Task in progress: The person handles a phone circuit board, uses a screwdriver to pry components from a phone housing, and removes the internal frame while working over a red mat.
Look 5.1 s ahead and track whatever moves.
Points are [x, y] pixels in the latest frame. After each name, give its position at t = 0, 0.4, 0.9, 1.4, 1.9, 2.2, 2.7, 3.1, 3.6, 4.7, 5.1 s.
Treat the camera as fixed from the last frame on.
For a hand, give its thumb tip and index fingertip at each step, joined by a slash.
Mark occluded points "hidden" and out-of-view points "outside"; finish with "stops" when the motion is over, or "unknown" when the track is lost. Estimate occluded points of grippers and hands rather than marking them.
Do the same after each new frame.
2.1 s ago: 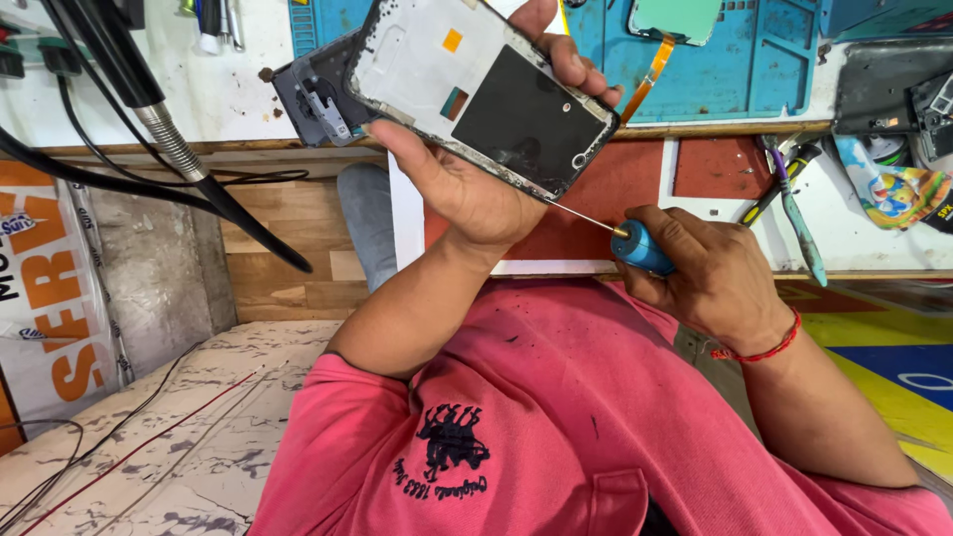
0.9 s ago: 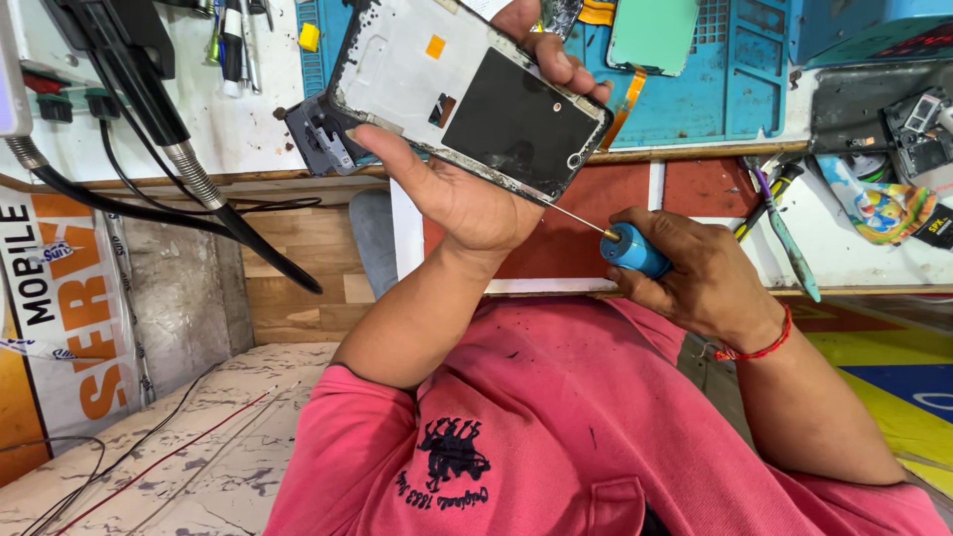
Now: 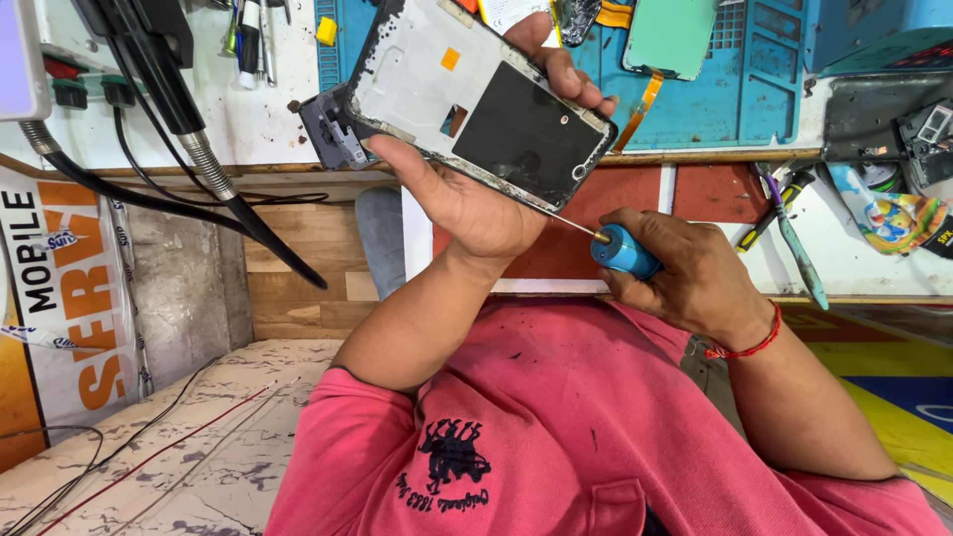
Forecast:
silver and black phone frame: [479, 98] [486, 102] [468, 102] [451, 100] [451, 92] [448, 92] [523, 108] [541, 112] [536, 110] [461, 64] [458, 70]
blue electric screwdriver: [625, 253] [619, 255] [628, 251] [610, 250] [640, 250] [636, 253] [670, 236] [665, 231] [654, 230] [638, 250] [605, 251]
left hand: [355, 152]/[539, 45] [364, 158]/[542, 51] [358, 161]/[525, 50] [342, 155]/[502, 52] [345, 136]/[498, 36] [345, 124]/[501, 45] [424, 51]/[582, 67] [449, 49]/[604, 78] [437, 46]/[606, 64] [337, 108]/[526, 7] [347, 112]/[523, 21]
right hand: [605, 276]/[609, 221] [601, 272]/[604, 220] [607, 272]/[615, 219] [592, 263]/[600, 212] [617, 259]/[631, 215] [616, 265]/[628, 216] [663, 255]/[659, 204] [660, 254]/[656, 194] [643, 253]/[647, 194] [617, 262]/[632, 209] [586, 269]/[596, 218]

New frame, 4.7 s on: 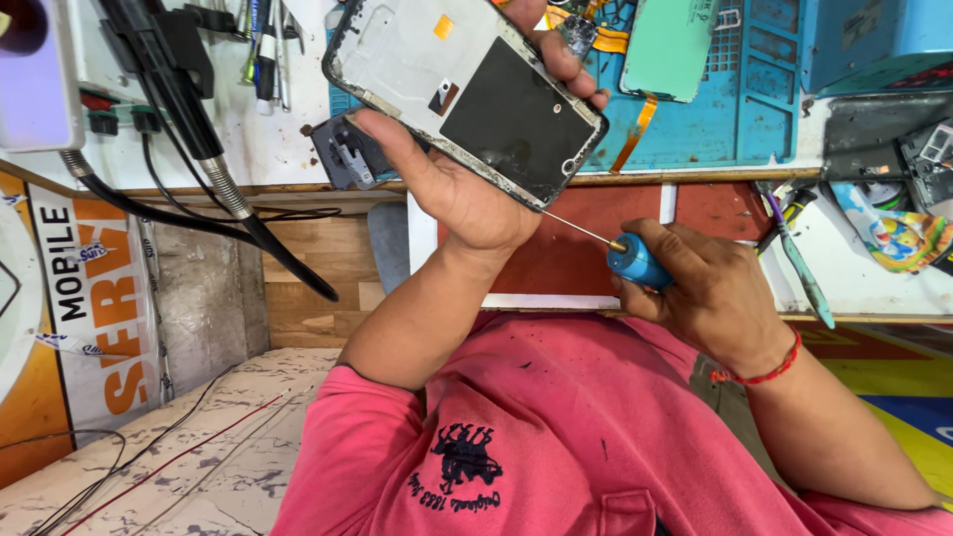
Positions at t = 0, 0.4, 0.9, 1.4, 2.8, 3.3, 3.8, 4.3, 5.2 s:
silver and black phone frame: [466, 83] [464, 89] [483, 112] [499, 90] [513, 111] [514, 113] [508, 125] [503, 127] [524, 130]
blue electric screwdriver: [639, 262] [605, 262] [584, 260] [608, 246] [590, 231] [589, 247] [580, 273] [582, 266] [563, 288]
left hand: [348, 124]/[527, 31] [358, 127]/[524, 44] [387, 160]/[533, 78] [395, 122]/[514, 32] [423, 138]/[523, 41] [439, 154]/[518, 44] [451, 193]/[500, 45] [441, 198]/[495, 48] [471, 202]/[519, 49]
right hand: [618, 274]/[633, 221] [587, 280]/[597, 230] [566, 275]/[574, 228] [587, 266]/[602, 212] [573, 249]/[583, 185] [569, 268]/[572, 216] [562, 294]/[566, 255] [566, 289]/[568, 242] [546, 309]/[545, 257]

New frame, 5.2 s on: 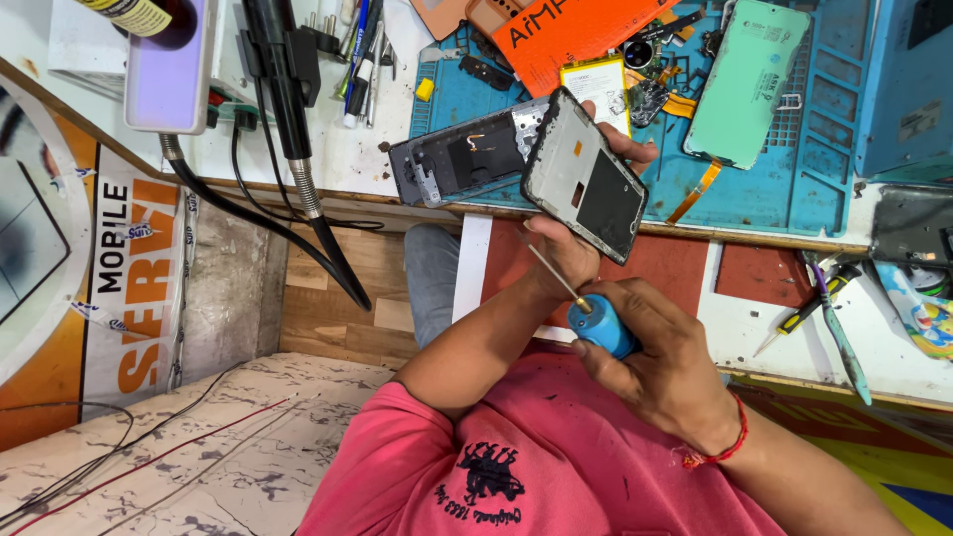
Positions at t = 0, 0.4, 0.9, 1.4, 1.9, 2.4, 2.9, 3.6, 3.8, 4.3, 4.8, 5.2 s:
silver and black phone frame: [587, 179] [598, 201] [608, 244] [602, 255] [601, 261] [602, 257] [603, 258] [606, 270] [610, 269] [606, 248] stops
blue electric screwdriver: [602, 326] [666, 258] [687, 225] [696, 237] [706, 241] [725, 234] [727, 249] [739, 239] [742, 240] [698, 289] [691, 285] [690, 288]
left hand: [532, 235]/[589, 108] [533, 203]/[634, 171] [547, 202]/[639, 227] [527, 202]/[642, 235] [520, 202]/[642, 240] [522, 197]/[649, 232] [538, 205]/[644, 238] [543, 218]/[643, 272] [545, 219]/[650, 268] [523, 192]/[641, 227] [510, 191]/[650, 237] [521, 199]/[639, 233]
right hand: [583, 343]/[588, 295] [638, 270]/[665, 217] [662, 243]/[689, 186] [677, 265]/[697, 200] [681, 262]/[707, 203] [703, 245]/[727, 193] [706, 261]/[730, 214] [714, 261]/[739, 201] [708, 261]/[741, 203] [677, 296]/[701, 246] [671, 306]/[691, 250] [669, 314]/[694, 256]

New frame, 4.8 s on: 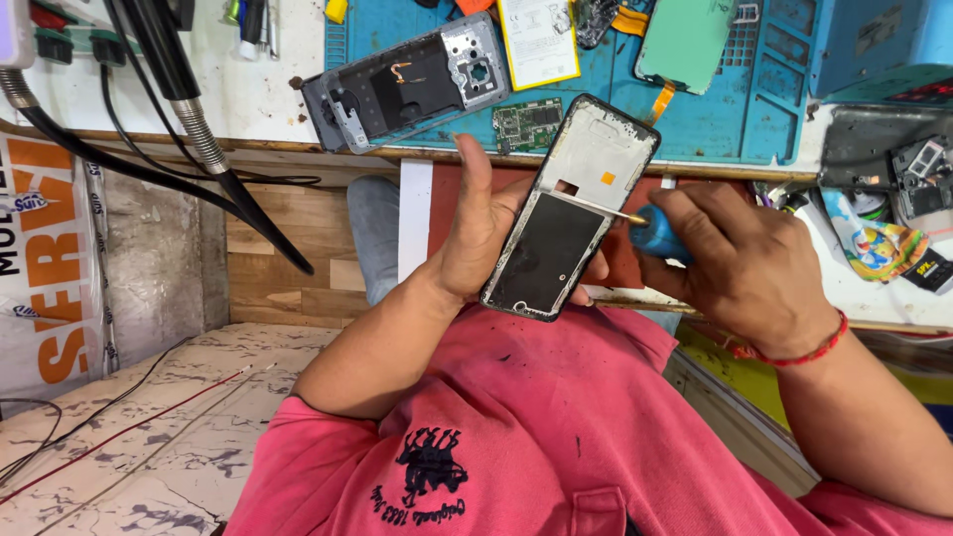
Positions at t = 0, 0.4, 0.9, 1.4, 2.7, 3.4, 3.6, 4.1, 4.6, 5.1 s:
silver and black phone frame: [570, 207] [563, 205] [564, 203] [534, 142] [512, 123] [520, 128] [521, 132] [521, 137] [506, 141] [457, 121]
blue electric screwdriver: [661, 235] [660, 238] [659, 231] [600, 266] [593, 260] [593, 271] [592, 274] [592, 282] [598, 305] [600, 308]
left hand: [454, 144]/[616, 186] [468, 152]/[604, 182] [468, 148]/[602, 178] [427, 147]/[575, 110] [429, 167]/[527, 80] [447, 182]/[537, 78] [453, 185]/[538, 78] [456, 190]/[541, 84] [424, 176]/[527, 93] [363, 151]/[474, 78]
right hand: [641, 259]/[660, 197] [639, 268]/[664, 203] [638, 258]/[658, 193] [581, 284]/[605, 220] [571, 281]/[586, 214] [572, 299]/[580, 234] [573, 301]/[578, 240] [573, 309]/[575, 255] [580, 326]/[582, 268] [582, 318]/[590, 270]

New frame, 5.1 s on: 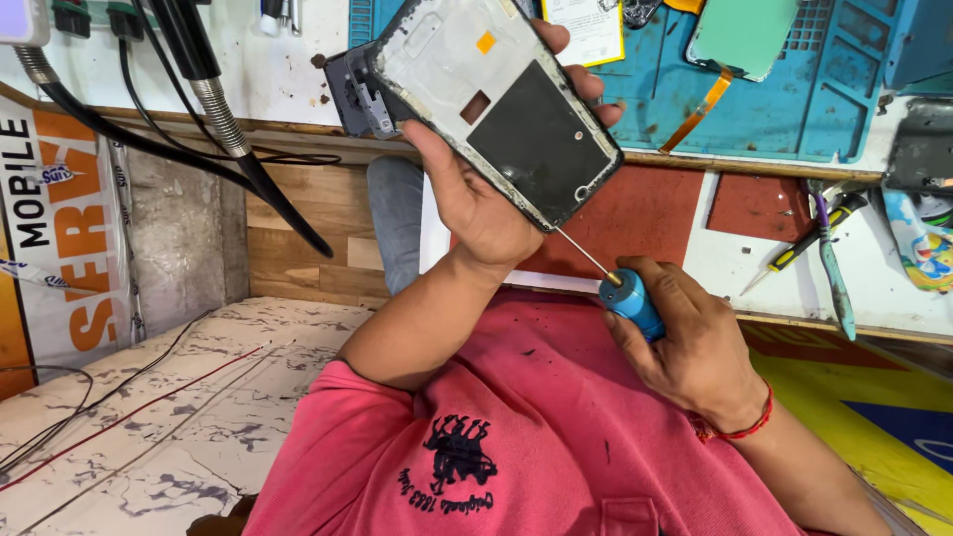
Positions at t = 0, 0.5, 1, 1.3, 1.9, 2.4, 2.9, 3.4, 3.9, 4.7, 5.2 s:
silver and black phone frame: [497, 98] [506, 106] [501, 98] [502, 103] [514, 107] [374, 56] [486, 93] [518, 123] [554, 168] [560, 185] [542, 133]
blue electric screwdriver: [633, 302] [624, 298] [620, 300] [608, 297] [608, 284] [628, 321] [662, 244] [728, 199] [728, 199] [728, 199] [720, 244]
left hand: [397, 127]/[519, 52] [402, 129]/[530, 61] [402, 130]/[529, 60] [400, 139]/[527, 65] [410, 144]/[530, 68] [288, 108]/[420, 23] [388, 95]/[505, 38] [418, 160]/[548, 86] [492, 246]/[606, 130] [498, 213]/[592, 158] [527, 86]/[583, 105]
right hand: [612, 312]/[624, 262] [605, 309]/[620, 253] [601, 313]/[616, 256] [587, 309]/[602, 252] [583, 297]/[600, 243] [606, 327]/[622, 276] [647, 263]/[671, 220] [634, 235]/[650, 208] [632, 222]/[625, 227] [696, 232]/[704, 242] [710, 269]/[727, 213]

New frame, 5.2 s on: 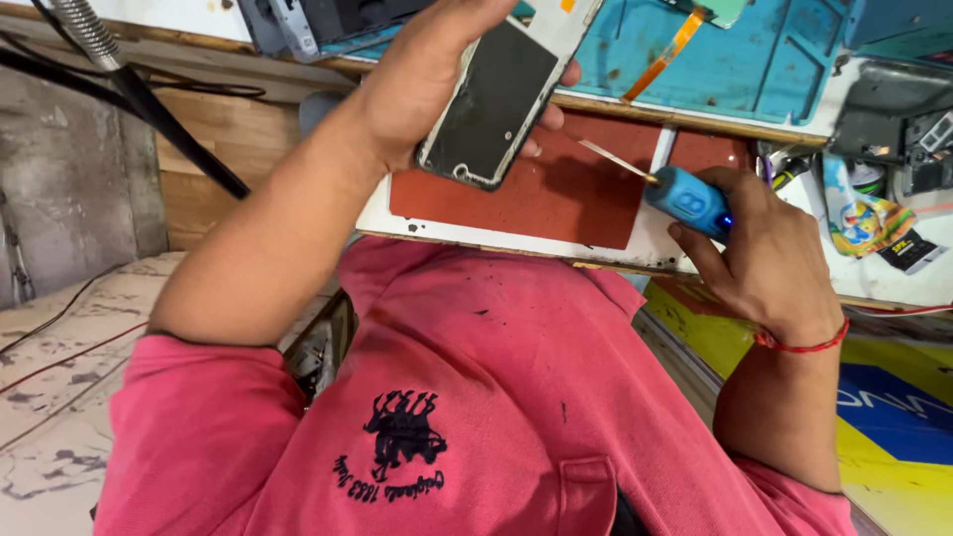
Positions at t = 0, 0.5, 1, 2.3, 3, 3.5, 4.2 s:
silver and black phone frame: [517, 52] [537, 47] [561, 60] [623, 81] [619, 80] [620, 73] [623, 86]
blue electric screwdriver: [691, 201] [679, 199] [720, 179] [776, 143] [775, 149] [767, 151] [766, 156]
left hand: outside/[565, 25] [538, 38]/[576, 48] [549, 74]/[597, 40] [615, 105]/[685, 55] [616, 107]/[699, 33] [608, 99]/[674, 68] [618, 111]/[693, 57]
right hand: [676, 229]/[699, 172] [670, 223]/[676, 174] [696, 197]/[723, 130] [770, 164]/[774, 93] [771, 171]/[783, 100] [756, 167]/[772, 106] [752, 165]/[764, 108]

